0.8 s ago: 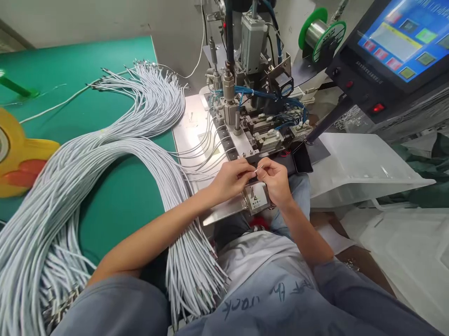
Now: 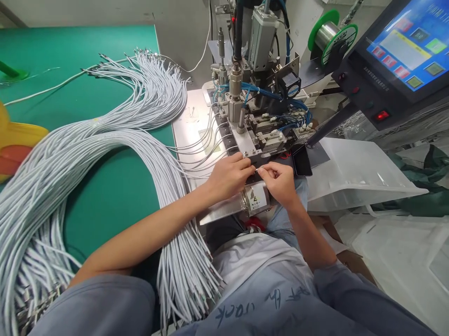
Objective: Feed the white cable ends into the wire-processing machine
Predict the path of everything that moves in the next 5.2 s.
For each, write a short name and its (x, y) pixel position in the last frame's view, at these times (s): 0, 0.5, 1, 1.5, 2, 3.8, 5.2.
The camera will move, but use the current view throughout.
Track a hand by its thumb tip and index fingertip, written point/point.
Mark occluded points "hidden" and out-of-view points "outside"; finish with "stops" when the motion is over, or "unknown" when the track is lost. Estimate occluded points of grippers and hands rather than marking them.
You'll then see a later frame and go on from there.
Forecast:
white cable: (255, 169) (255, 172) (255, 172) (255, 173) (255, 172) (218, 157) (218, 157)
white cable: hidden hidden hidden hidden hidden (244, 226) (260, 179)
left hand: (250, 170)/(250, 175) (248, 176)/(250, 176) (240, 178)/(252, 174) (239, 178)/(253, 174) (242, 178)/(254, 173) (275, 202)/(278, 197) (262, 180)/(262, 185)
right hand: (257, 169)/(257, 176) (260, 169)/(257, 173) (255, 169)/(256, 173) (256, 170)/(256, 173) (255, 168)/(256, 171) (228, 211)/(240, 219) (265, 178)/(262, 183)

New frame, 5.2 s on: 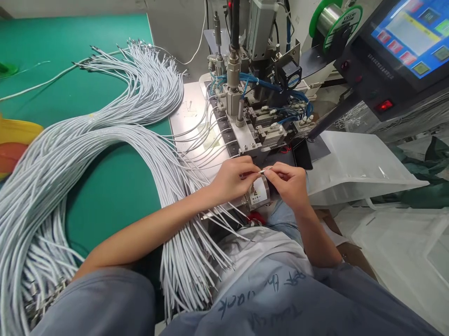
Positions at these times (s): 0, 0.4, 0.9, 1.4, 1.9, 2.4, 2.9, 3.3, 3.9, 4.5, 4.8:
white cable: (260, 173) (259, 175) (258, 172) (258, 170) (251, 166) (252, 166) (252, 166) (253, 166) (249, 168) (231, 161) (231, 161)
white cable: hidden hidden hidden hidden hidden hidden hidden hidden hidden (238, 206) (260, 174)
left hand: (262, 174)/(262, 178) (259, 176)/(252, 182) (256, 173)/(251, 180) (255, 172)/(259, 175) (240, 170)/(242, 176) (243, 171)/(248, 172) (244, 171)/(247, 172) (245, 171)/(248, 171) (233, 174)/(235, 179) (251, 174)/(247, 179) (258, 176)/(262, 176)
right hand: (265, 171)/(262, 176) (263, 170)/(259, 177) (263, 168)/(261, 179) (262, 163)/(258, 172) (256, 164)/(255, 165) (256, 165)/(256, 167) (256, 165)/(256, 167) (256, 165)/(256, 167) (252, 161)/(259, 168) (247, 211)/(243, 207) (262, 175)/(264, 172)

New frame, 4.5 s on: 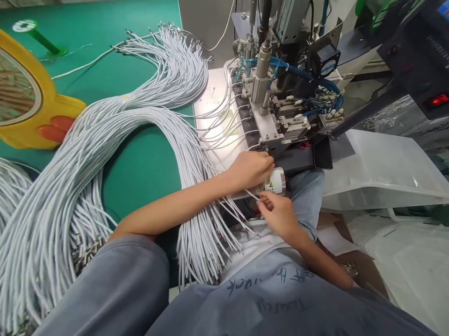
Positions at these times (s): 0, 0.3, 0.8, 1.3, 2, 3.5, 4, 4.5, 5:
white cable: (251, 194) (279, 163) (280, 159) (277, 155) (274, 153) (270, 155) (269, 155) stops
left hand: (268, 163)/(262, 168) (277, 165)/(280, 166) (276, 160)/(280, 163) (272, 157)/(272, 160) (266, 161)/(266, 163) (259, 162)/(264, 162) (259, 162)/(264, 161) (251, 163)/(251, 169) (250, 164)/(252, 169)
right hand: (260, 200)/(256, 196) (281, 165)/(283, 162) (282, 159)/(278, 160) (280, 155)/(277, 162) (279, 153)/(274, 157) (274, 150)/(275, 160) (273, 150)/(274, 160) (277, 152)/(269, 153) (272, 150)/(274, 157)

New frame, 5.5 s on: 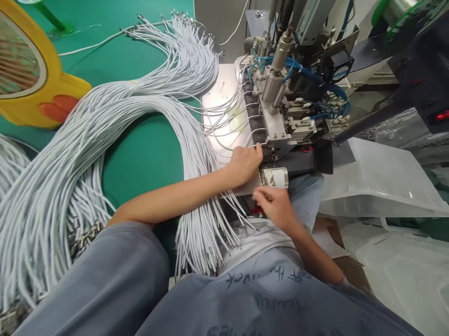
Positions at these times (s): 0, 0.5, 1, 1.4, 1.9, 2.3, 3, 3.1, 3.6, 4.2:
white cable: (246, 195) (248, 196) (283, 165) (286, 158) (283, 156) (282, 157) (278, 157) (277, 154) stops
left hand: (251, 159)/(256, 148) (288, 176)/(279, 178) (276, 167)/(279, 168) (282, 160)/(286, 163) (279, 159)/(280, 165) (276, 160)/(275, 166) (272, 162)/(272, 166) (269, 160)/(269, 162) (262, 159)/(271, 158) (265, 159)/(269, 157)
right hand: (256, 192)/(254, 195) (252, 200)/(254, 206) (283, 165)/(284, 163) (283, 160)/(280, 159) (285, 157)/(279, 159) (283, 156)/(279, 162) (281, 155)/(276, 162) (283, 154)/(277, 158) (278, 154)/(276, 158) (277, 154)/(276, 159)

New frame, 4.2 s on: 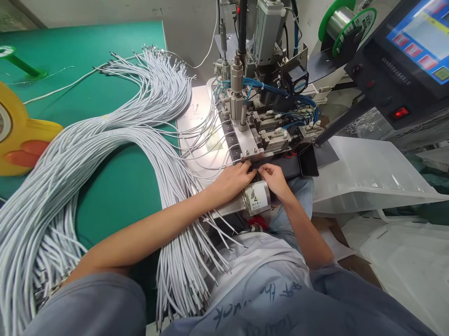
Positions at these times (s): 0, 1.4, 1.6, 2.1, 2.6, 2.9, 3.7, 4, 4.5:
white cable: (255, 170) (230, 166) (230, 166) hidden hidden hidden hidden hidden hidden
white cable: hidden (258, 188) (260, 173) (259, 172) stops
left hand: (247, 176)/(252, 172) (260, 182)/(258, 186) (254, 174)/(259, 175) (254, 175)/(260, 175) (255, 176)/(258, 179) (246, 172)/(253, 174) (254, 174)/(255, 176) (246, 171)/(253, 173) (245, 177)/(249, 178)
right hand: (258, 168)/(258, 173) (254, 193)/(254, 191) (263, 173)/(262, 172) (260, 172)/(258, 173) (260, 171)/(255, 172) (260, 172)/(260, 180) (259, 167)/(255, 173) (260, 170)/(261, 181) (264, 170)/(261, 173)

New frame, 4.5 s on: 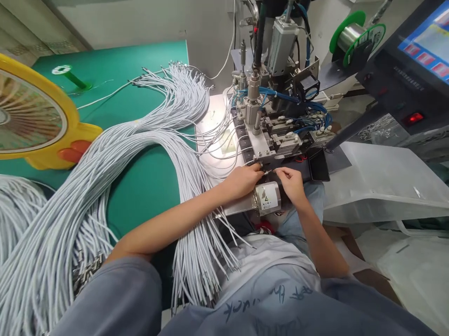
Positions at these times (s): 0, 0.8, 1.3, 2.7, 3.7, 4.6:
white cable: (268, 171) (266, 171) (266, 170) (245, 164) hidden hidden
bundle of white cables: (140, 140) (140, 140) (140, 140) (140, 140) (151, 138) (157, 140)
left hand: (256, 177)/(260, 178) (255, 176)/(262, 173) (256, 177)/(261, 174) (245, 177)/(247, 172) (151, 141)/(158, 137) (153, 149)/(163, 143)
right hand: (275, 170)/(271, 174) (269, 169)/(268, 172) (268, 168)/(268, 171) (283, 181)/(279, 188) (195, 146)/(189, 148) (208, 130)/(203, 130)

